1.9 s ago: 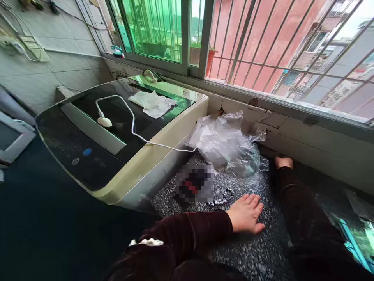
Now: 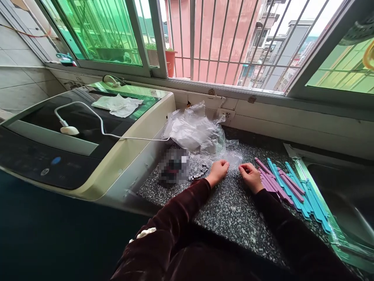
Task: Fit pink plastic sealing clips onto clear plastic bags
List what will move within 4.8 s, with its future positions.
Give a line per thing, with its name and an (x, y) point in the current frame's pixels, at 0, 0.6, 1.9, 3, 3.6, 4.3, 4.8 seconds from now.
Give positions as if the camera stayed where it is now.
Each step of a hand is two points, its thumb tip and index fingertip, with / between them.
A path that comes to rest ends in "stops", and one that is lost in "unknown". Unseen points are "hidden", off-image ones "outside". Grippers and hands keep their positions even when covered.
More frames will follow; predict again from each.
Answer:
small clear plastic bag: (234, 162) (232, 166) (232, 182) (227, 178) (227, 185) (225, 188) (225, 188)
left hand: (228, 163)/(228, 167) (224, 164)/(222, 173) (230, 178)/(225, 180) (226, 167)/(220, 172) (229, 173)/(225, 176) (228, 177)/(225, 179) (227, 176)/(225, 179)
right hand: (238, 166)/(239, 169) (240, 170)/(241, 175) (241, 172)/(243, 179) (236, 177)/(239, 184) (235, 178)/(236, 183) stops

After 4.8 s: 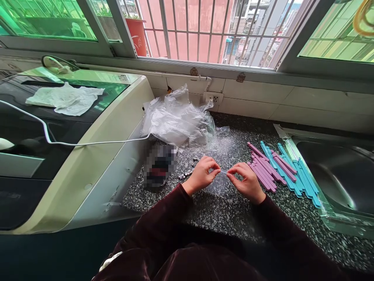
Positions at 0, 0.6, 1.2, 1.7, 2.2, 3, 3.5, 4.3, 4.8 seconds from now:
small clear plastic bag: (220, 183) (218, 185) (220, 176) (221, 177) (218, 174) (218, 175) (217, 178) (218, 177) (214, 180)
pink sealing clip: (255, 150) (255, 150) (258, 151) (255, 150) (250, 142) (220, 163) stops
left hand: (220, 170)/(219, 174) (220, 172)/(219, 175) (217, 166)/(214, 168) (215, 167)/(214, 169) (216, 165)/(216, 165) (216, 162)/(214, 166) (217, 161)/(213, 167) (218, 166)/(216, 167) (215, 166)/(215, 169)
right hand: (227, 173)/(228, 176) (227, 173)/(227, 177) (257, 151)/(255, 152) (257, 152)/(259, 154) (253, 145)/(253, 147) (225, 167)/(226, 168) (222, 170)/(223, 167) (228, 169)/(224, 166) (228, 170)/(225, 167)

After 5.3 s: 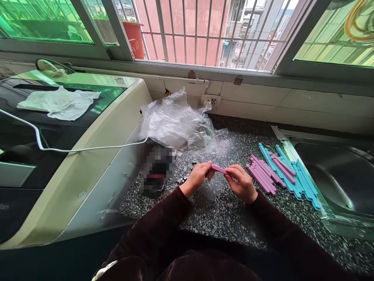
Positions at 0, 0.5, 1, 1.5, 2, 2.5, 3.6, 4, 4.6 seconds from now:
small clear plastic bag: (213, 186) (214, 187) (215, 187) (215, 186) (214, 182) (212, 177) (210, 175) (208, 174) (207, 173)
pink sealing clip: (219, 169) (219, 169) (219, 169) (219, 169) (220, 167) (223, 165) (233, 164) (232, 163) (230, 165)
left hand: (212, 160)/(211, 176) (212, 160)/(213, 173) (212, 160)/(213, 175) (214, 160)/(213, 172) (212, 158)/(211, 169) (207, 155)/(209, 165) (201, 152)/(204, 161) stops
right hand: (227, 174)/(224, 172) (227, 173)/(224, 171) (227, 174)/(225, 171) (228, 174)/(225, 170) (231, 173)/(229, 169) (237, 170)/(236, 167) (246, 169)/(244, 165) (245, 169)/(244, 165) (240, 170)/(241, 166)

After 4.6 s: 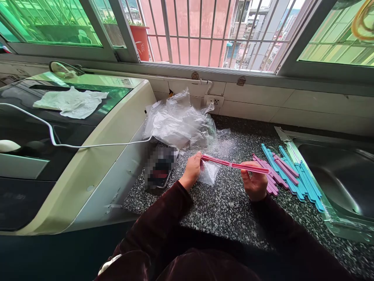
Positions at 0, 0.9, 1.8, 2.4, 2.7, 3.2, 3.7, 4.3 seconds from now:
small clear plastic bag: (209, 172) (213, 176) (217, 173) (216, 172) (214, 169) (216, 170) stops
pink sealing clip: (231, 165) (233, 168) (234, 168) (232, 169) (230, 167) (231, 166) (228, 167) (223, 165)
left hand: (202, 149)/(204, 160) (210, 154)/(210, 163) (217, 162)/(211, 165) (216, 161)/(212, 166) (213, 158)/(209, 164) (214, 159)/(210, 166) (216, 161)/(213, 166) (218, 163)/(216, 169)
right hand: (242, 170)/(242, 166) (232, 169)/(232, 168) (232, 170)/(233, 168) (229, 172)/(230, 169) (234, 170)/(236, 167) (237, 170)/(238, 167) (237, 171)/(237, 170) (235, 171)/(232, 164)

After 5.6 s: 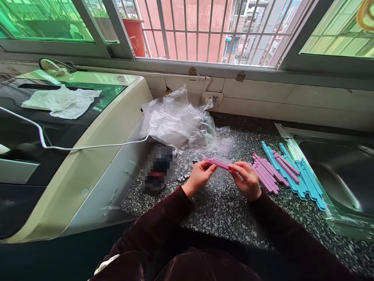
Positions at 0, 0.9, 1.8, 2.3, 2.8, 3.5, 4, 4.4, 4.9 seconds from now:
small clear plastic bag: (219, 173) (218, 173) (217, 174) (220, 170) (221, 167) (218, 167) (218, 166) (237, 155) (249, 127)
pink sealing clip: (220, 163) (218, 165) (219, 167) (223, 163) (224, 162) (220, 161) (219, 163) (243, 146) (259, 125)
left hand: (220, 165)/(218, 167) (214, 160)/(210, 171) (216, 163)/(211, 170) (220, 168)/(214, 172) (221, 171)/(216, 173) (212, 158)/(208, 162) (212, 157)/(209, 160) (241, 141)/(237, 146) (252, 133)/(242, 121)
right hand: (232, 171)/(227, 165) (229, 172)/(223, 167) (225, 172)/(228, 175) (231, 169)/(232, 171) (232, 168)/(233, 170) (221, 175)/(225, 180) (231, 168)/(233, 160) (251, 152)/(252, 152) (256, 134)/(258, 136)

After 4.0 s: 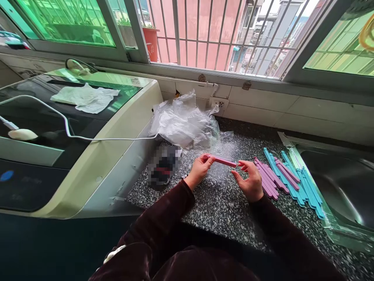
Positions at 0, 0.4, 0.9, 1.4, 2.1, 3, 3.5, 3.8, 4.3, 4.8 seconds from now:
small clear plastic bag: (221, 166) (239, 157) (252, 133) stops
pink sealing clip: (224, 162) (246, 148) (262, 132) (257, 131) stops
small clear plastic bag: (226, 140) (226, 140) (226, 140) (226, 140) (227, 136) (238, 155) (232, 170) (229, 167) (232, 164) (232, 163)
left hand: (216, 157)/(213, 161) (244, 145)/(240, 150) (254, 139)/(246, 127) (247, 139)/(247, 136) (222, 135)/(223, 136) (232, 153)/(229, 156) (226, 166)/(220, 169) (221, 160)/(218, 164) (225, 166)/(218, 170) (226, 168)/(221, 169)
right hand: (233, 170)/(236, 163) (253, 156)/(254, 157) (259, 140)/(260, 143) (254, 136)/(257, 137) unknown

